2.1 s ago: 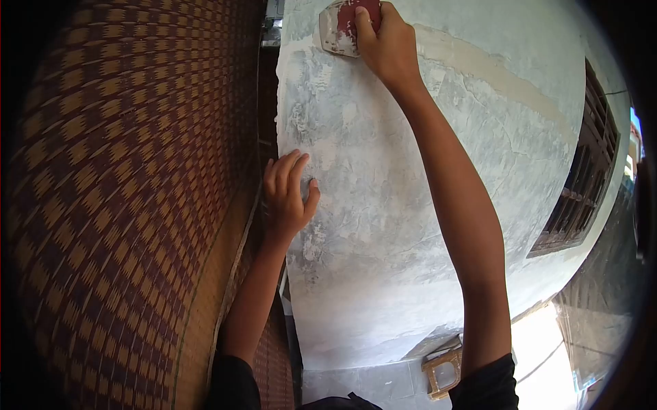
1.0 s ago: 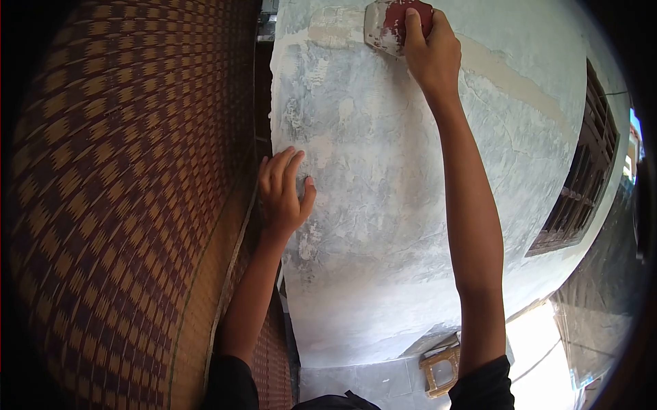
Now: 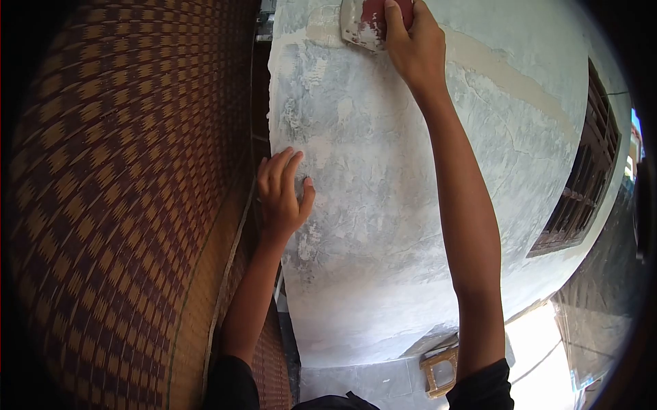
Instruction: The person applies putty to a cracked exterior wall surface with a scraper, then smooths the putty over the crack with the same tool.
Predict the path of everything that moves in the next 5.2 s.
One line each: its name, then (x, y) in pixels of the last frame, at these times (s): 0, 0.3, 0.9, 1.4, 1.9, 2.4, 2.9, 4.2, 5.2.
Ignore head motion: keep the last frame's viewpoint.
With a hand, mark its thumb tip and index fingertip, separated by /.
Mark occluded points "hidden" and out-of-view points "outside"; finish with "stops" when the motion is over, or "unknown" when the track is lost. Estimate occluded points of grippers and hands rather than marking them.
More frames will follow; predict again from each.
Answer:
red putty scraper: (373, 20) (360, 17) (356, 19) (347, 22) (364, 24) (391, 23) (380, 20) (381, 32) (538, 187)
right hand: outside/(396, 6) outside/(386, 2) (367, 1)/(378, 7) (361, 4)/(373, 12) (381, 6)/(389, 12) (407, 6)/(411, 15) (402, 1)/(405, 6) (401, 17)/(407, 25) (550, 185)/(543, 184)

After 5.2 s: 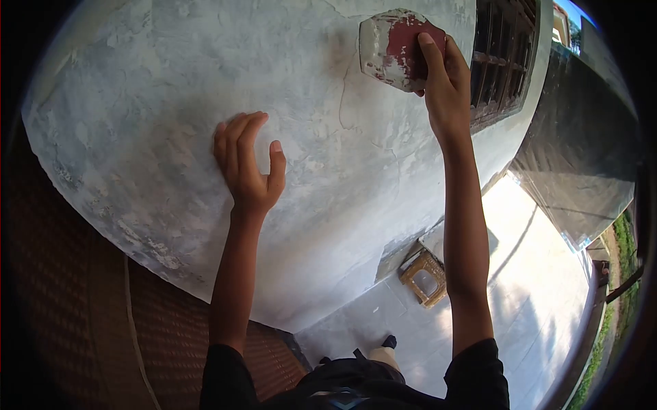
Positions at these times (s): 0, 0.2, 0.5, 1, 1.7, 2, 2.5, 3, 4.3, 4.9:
red putty scraper: (400, 49) (476, 110) (510, 163) (486, 219) (445, 247) (440, 245) (440, 247) (440, 249) (441, 246) (466, 227)
left hand: (272, 141)/(263, 116) (383, 136)/(384, 117) (440, 156)/(445, 144) (445, 201)/(449, 194) (427, 246)/(429, 242) (426, 248)/(428, 242) (427, 249)/(428, 243) (427, 249)/(428, 243) (425, 244)/(427, 239) (441, 223)/(441, 217)
right hand: (420, 38)/(411, 42) (491, 103)/(483, 103) (521, 159)/(515, 160) (492, 214)/(490, 217) (447, 246)/(448, 249) (441, 245)/(442, 247) (442, 247)/(442, 249) (442, 247)/(442, 250) (445, 242)/(440, 246) (468, 225)/(465, 223)

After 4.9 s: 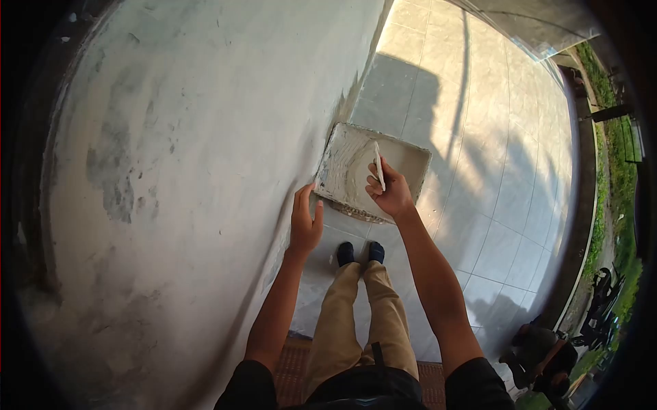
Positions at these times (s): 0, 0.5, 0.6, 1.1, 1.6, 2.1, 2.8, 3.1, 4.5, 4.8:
left hand: (319, 203)/(313, 184) outside/(185, 402) unknown

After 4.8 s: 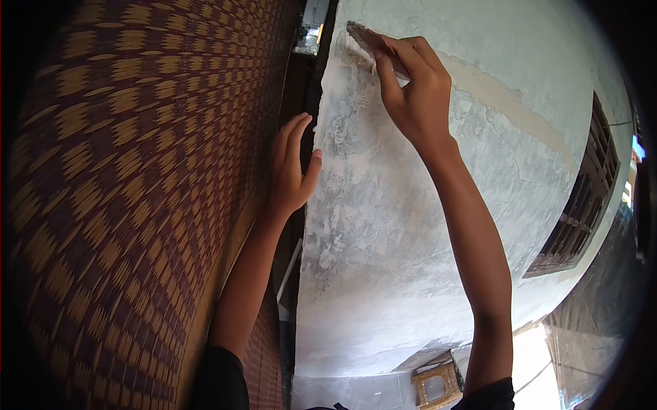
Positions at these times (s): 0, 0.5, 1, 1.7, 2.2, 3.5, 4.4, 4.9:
red putty scraper: (374, 45) (386, 45) (391, 48) (406, 57) (409, 52) (371, 40) (364, 41) (379, 44)
right hand: (379, 58)/(376, 43) (396, 31)/(401, 37) (401, 37)/(405, 41) (424, 46)/(426, 51) (422, 43)/(424, 47) (389, 28)/(397, 32) (381, 29)/(388, 35) (395, 32)/(403, 36)

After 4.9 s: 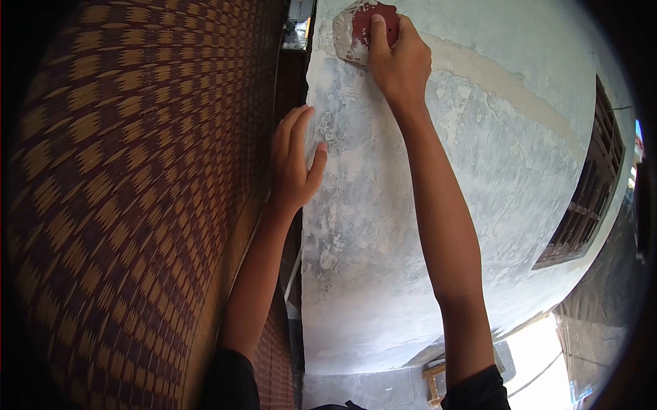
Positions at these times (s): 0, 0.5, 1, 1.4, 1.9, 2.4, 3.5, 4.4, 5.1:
red putty scraper: (364, 32) (384, 35) (397, 37) (415, 42) (394, 48) (391, 48) (414, 69) (418, 66) (417, 55)
right hand: (379, 17)/(390, 21) (398, 21)/(405, 26) (416, 25)/(418, 31) (425, 29)/(425, 38) (411, 35)/(415, 41) (413, 38)/(414, 44) (432, 60)/(430, 64) (440, 56)/(436, 62) (434, 48)/(433, 54)

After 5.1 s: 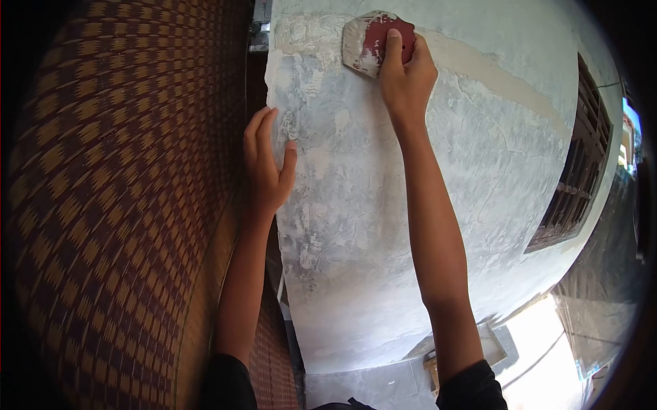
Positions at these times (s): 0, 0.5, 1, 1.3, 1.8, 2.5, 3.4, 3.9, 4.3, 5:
red putty scraper: (376, 43) (381, 45) (368, 51) (340, 55) (319, 58) (330, 52) (323, 56) (339, 51) (342, 55) (346, 57)
right hand: (392, 33)/(394, 40) (394, 34)/(395, 40) (375, 40)/(375, 46) (350, 40)/(353, 46) (333, 44)/(339, 50) (337, 40)/(343, 45) (344, 41)/(349, 47) (354, 39)/(357, 44) (355, 42)/(360, 46) (365, 45)/(367, 49)

